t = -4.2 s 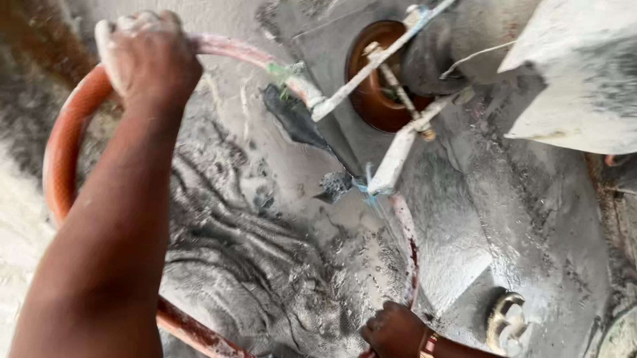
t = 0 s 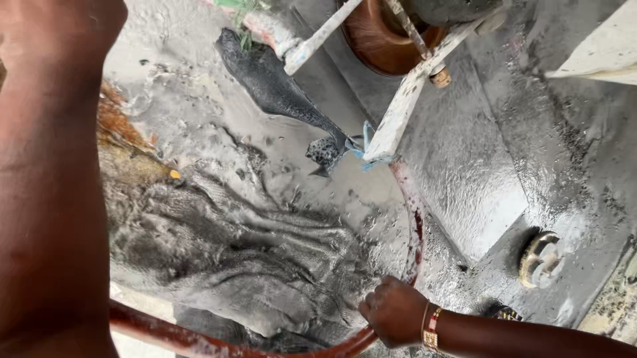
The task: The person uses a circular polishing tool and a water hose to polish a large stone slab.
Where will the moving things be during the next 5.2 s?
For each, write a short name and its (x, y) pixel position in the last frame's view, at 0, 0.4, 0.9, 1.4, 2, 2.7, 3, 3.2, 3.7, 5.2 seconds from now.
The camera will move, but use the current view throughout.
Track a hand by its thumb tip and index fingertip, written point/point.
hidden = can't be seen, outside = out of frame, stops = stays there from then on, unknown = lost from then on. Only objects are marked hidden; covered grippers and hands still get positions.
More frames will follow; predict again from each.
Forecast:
stone polishing machine with red ring handle: (386, 55) (414, 49) (423, 40) (413, 16) (388, 2) (407, 33) (440, 43) (447, 45) (464, 49) outside
right hand: (377, 317)/(377, 308) (441, 236)/(435, 216) (426, 172)/(432, 144) (409, 150)/(419, 120) (369, 150)/(382, 124) (378, 156)/(388, 147) (411, 162)/(407, 151) (425, 169)/(419, 153) (442, 168)/(439, 155) (383, 108)/(389, 98)

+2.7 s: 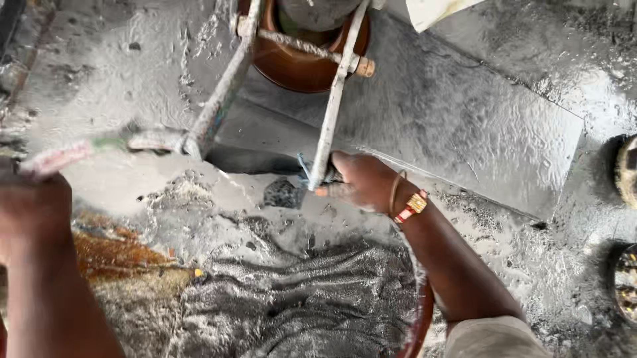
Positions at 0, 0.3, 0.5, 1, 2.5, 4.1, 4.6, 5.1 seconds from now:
stone polishing machine with red ring handle: (297, 72) (325, 64) (328, 64) (344, 59) (269, 48) (273, 69) (234, 86) (248, 113)
left hand: (51, 169)/(41, 180) (72, 190)/(68, 198) (106, 189)/(99, 198) (122, 178)/(122, 185) outside/(0, 116) (11, 149)/(4, 154) unknown
right hand: (319, 195)/(332, 178) (358, 182)/(357, 169) (378, 180)/(374, 162) (397, 168)/(395, 153) (294, 156)/(299, 142) (310, 183)/(321, 165) (257, 205)/(273, 198) (278, 230)/(289, 220)

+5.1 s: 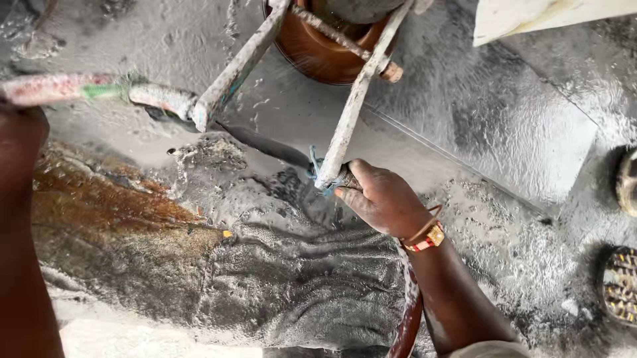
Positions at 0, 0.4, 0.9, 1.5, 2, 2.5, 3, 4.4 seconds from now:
stone polishing machine with red ring handle: (320, 62) (346, 82) (352, 78) (346, 51) (361, 21) outside outside (350, 55)
left hand: (31, 83)/(12, 74) (64, 153)/(47, 149) (99, 141)/(83, 133) (87, 89)/(38, 63) (97, 66)/(65, 49) (90, 23)/(85, 35) (95, 21)/(95, 27) (90, 109)/(83, 115)
right hand: (336, 188)/(347, 179) (381, 205)/(385, 197) (407, 194)/(403, 184) (388, 163)/(378, 151) (402, 133)/(396, 131) (393, 99)/(382, 92) (399, 90)/(392, 84) (367, 183)/(369, 171)

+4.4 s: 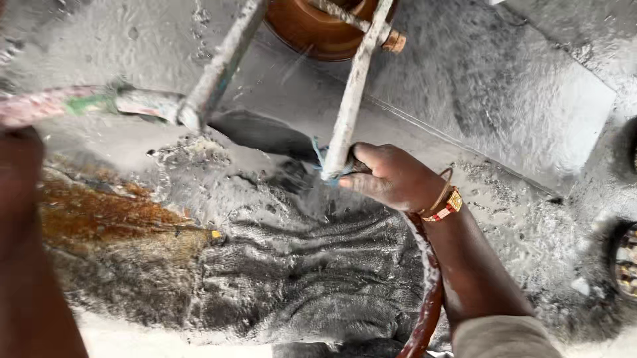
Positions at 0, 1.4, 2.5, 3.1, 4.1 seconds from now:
stone polishing machine with red ring handle: (318, 40) outside outside outside (386, 3)
left hand: (38, 119)/(33, 126) (150, 83)/(130, 86) (11, 26)/(1, 16) (9, 34)/outside (137, 83)/(121, 88)
right hand: (345, 182)/(349, 169) (447, 123)/(435, 114) (369, 82)/(364, 64) (345, 109)/(349, 101) (436, 117)/(432, 94)

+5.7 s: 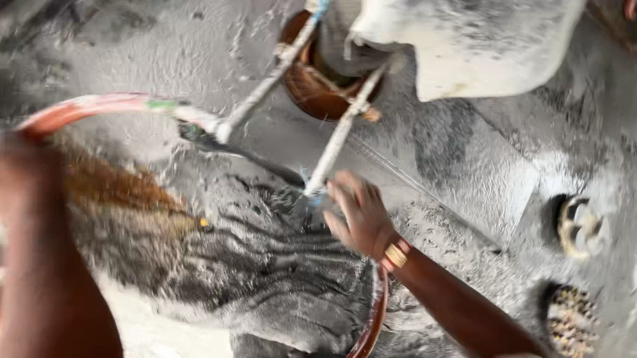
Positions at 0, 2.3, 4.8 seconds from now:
stone polishing machine with red ring handle: (320, 97) (310, 63) (310, 56)
left hand: (34, 141)/(9, 144) (46, 82)/(53, 89) (69, 83)/(62, 83)
right hand: (327, 224)/(330, 203) (388, 275)/(391, 268) (396, 274)/(388, 264)

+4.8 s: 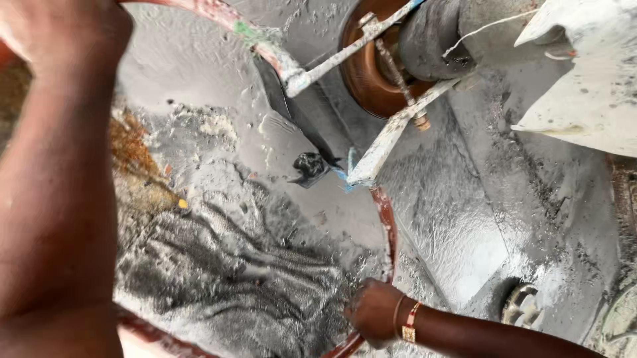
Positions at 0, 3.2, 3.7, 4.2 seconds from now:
stone polishing machine with red ring handle: (376, 89) (396, 75) (375, 82) (377, 95)
right hand: (373, 331)/(367, 317) (390, 301)/(395, 291) (360, 317)/(363, 305) (381, 336)/(385, 327)

